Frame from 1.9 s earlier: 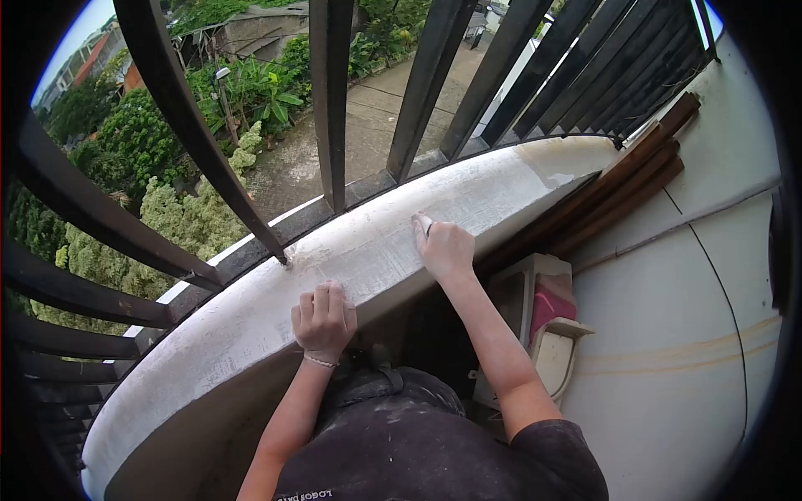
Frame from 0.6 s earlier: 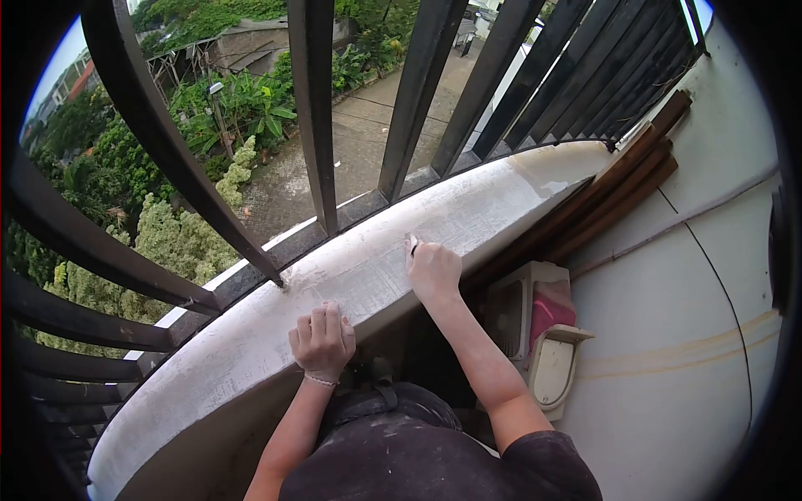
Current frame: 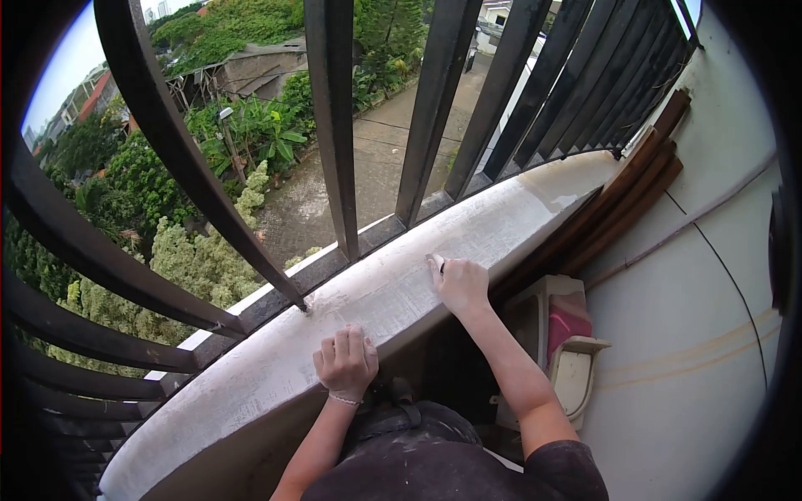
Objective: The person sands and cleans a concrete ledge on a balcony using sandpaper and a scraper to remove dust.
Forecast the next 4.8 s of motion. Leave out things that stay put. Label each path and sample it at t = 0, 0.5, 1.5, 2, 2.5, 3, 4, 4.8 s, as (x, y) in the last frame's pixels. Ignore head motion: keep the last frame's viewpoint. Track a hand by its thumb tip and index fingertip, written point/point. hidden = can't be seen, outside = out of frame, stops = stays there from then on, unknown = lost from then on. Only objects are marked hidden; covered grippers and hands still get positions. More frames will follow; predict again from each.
folded piece of dusty sandpaper: (439, 263) (424, 271) (450, 256) (444, 256) (448, 253) (560, 327) (575, 356) (449, 322)
left hand: (364, 339)/(355, 328) (364, 340)/(356, 330) (365, 339)/(355, 329) (364, 339)/(356, 329) (380, 328)/(350, 300) (475, 270)/(441, 229) (489, 274)/(497, 232) (399, 345)/(404, 288)
right hand: (435, 261)/(445, 273) (429, 266)/(438, 277) (442, 261)/(449, 269) (433, 260)/(443, 268) (441, 257)/(447, 263) (556, 314)/(553, 305) (572, 343)/(580, 331) (437, 329)/(437, 311)

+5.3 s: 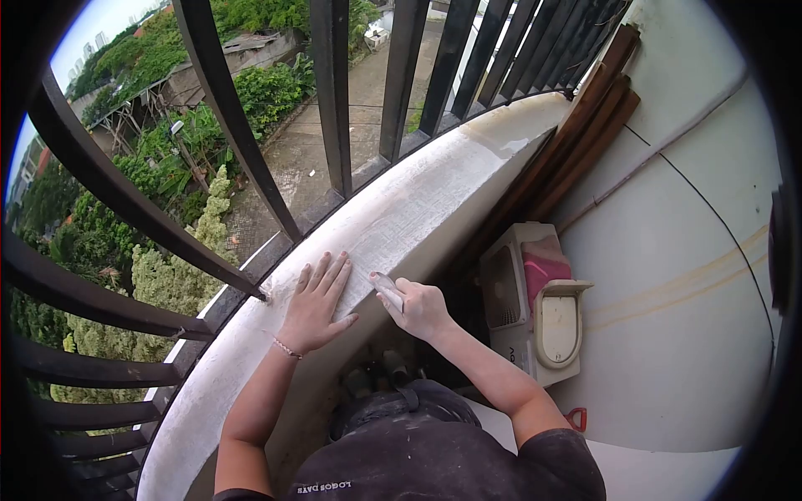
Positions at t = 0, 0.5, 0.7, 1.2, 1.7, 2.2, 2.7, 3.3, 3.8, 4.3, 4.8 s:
folded piece of dusty sandpaper: (388, 291) (436, 245) (371, 300) (447, 232) (450, 221) (436, 234) (473, 198) (462, 216) (511, 166) (483, 191) (489, 186)
right hand: (381, 295)/(401, 298) (424, 243)/(432, 253) (366, 303)/(367, 294) (439, 230)/(446, 241) (441, 221)/(442, 217) (431, 236)/(438, 241) (468, 198)/(475, 208) (454, 215)/(449, 213) (499, 164)/(495, 160) (474, 188)/(470, 180) (477, 181)/(474, 178)

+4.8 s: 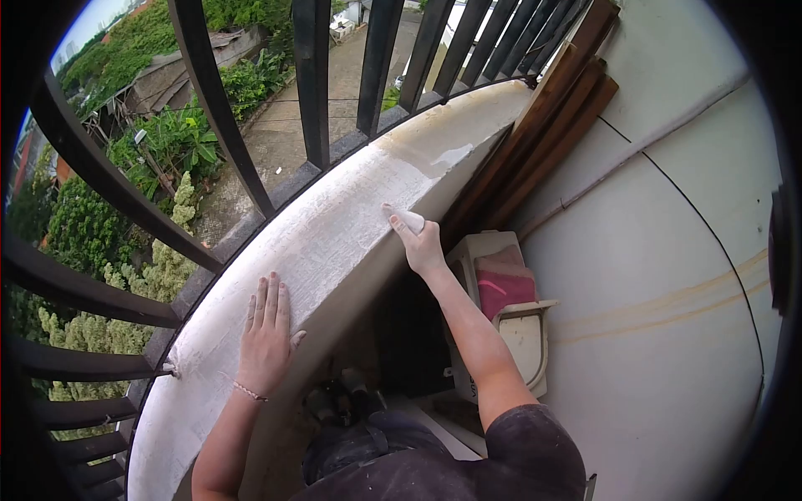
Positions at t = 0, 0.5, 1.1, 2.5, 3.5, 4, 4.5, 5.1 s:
folded piece of dusty sandpaper: (410, 220) (441, 188) (408, 221) (410, 174) (390, 158) (387, 165) (389, 180) (400, 168)
right hand: (392, 217)/(391, 210) (428, 179)/(424, 182) (397, 213)/(402, 204) (403, 176)/(419, 188) (394, 168)/(387, 161) (387, 174)/(383, 165) (389, 186)/(381, 178) (400, 172)/(399, 167)

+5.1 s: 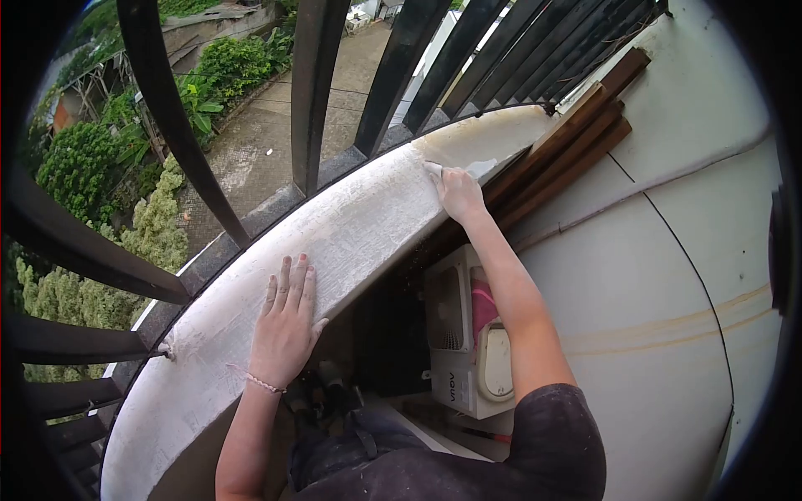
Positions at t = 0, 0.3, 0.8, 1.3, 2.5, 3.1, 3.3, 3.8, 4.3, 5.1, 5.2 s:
folded piece of dusty sandpaper: (434, 170) (419, 177) (405, 154) (382, 181) (352, 217) (262, 266) (305, 240) (261, 296) (218, 372) (205, 454) (203, 458)
right hand: (434, 174)/(432, 169) (422, 184)/(423, 184) (399, 156)/(401, 160) (384, 184)/(375, 181) (365, 226)/(349, 217) (279, 274)/(268, 263) (309, 251)/(304, 245) (280, 303)/(258, 300) (221, 393)/(212, 371) (191, 433)/(190, 435) (193, 437)/(193, 434)

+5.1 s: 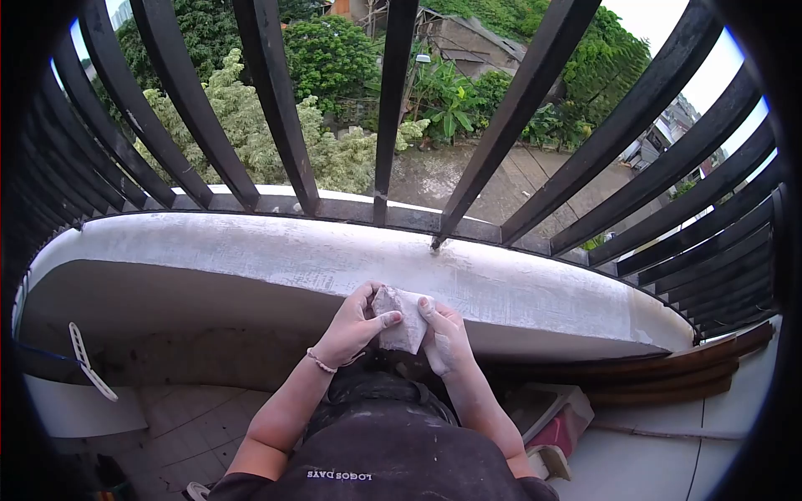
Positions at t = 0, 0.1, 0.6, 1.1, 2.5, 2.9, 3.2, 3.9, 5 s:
folded piece of dusty sandpaper: (400, 319) (397, 320) (433, 346) (546, 286) (489, 274) (485, 276) (514, 273) (557, 277) (545, 284)
left hand: (400, 316)/(394, 291) (398, 319)/(394, 297) (435, 351)/(438, 297) (417, 283)/(423, 274) stops
right hand: (424, 300)/(405, 299) (419, 303)/(404, 301) (435, 354)/(419, 323) (557, 295)/(554, 283) (505, 277)/(500, 271) (496, 277)/(492, 275) (524, 275)/(521, 271) (559, 278)/(556, 273) (556, 288)/(550, 281)

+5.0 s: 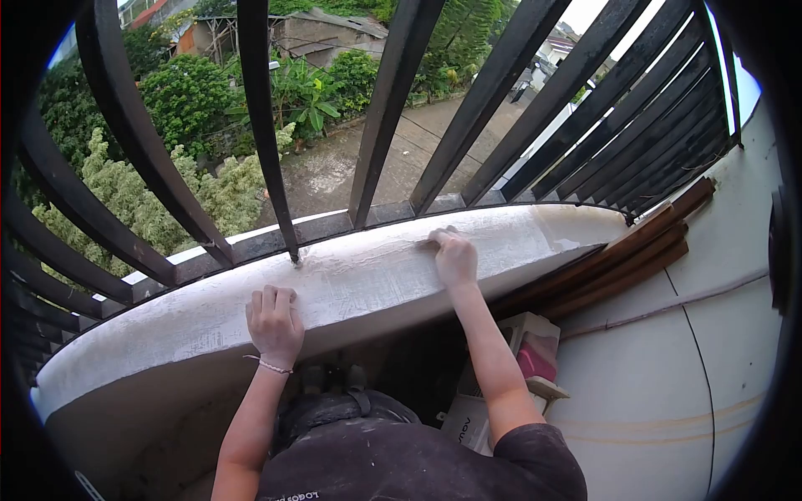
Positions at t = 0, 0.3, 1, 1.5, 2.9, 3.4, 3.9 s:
folded piece of dusty sandpaper: (427, 244) (369, 264) (368, 259) (357, 268) (363, 239) (379, 234) (433, 225)
right hand: (440, 243)/(432, 238) (389, 255)/(382, 253) (378, 257)/(371, 252) (371, 263)/(360, 260) (370, 243)/(370, 235) (389, 233)/(388, 232) (436, 225)/(434, 225)

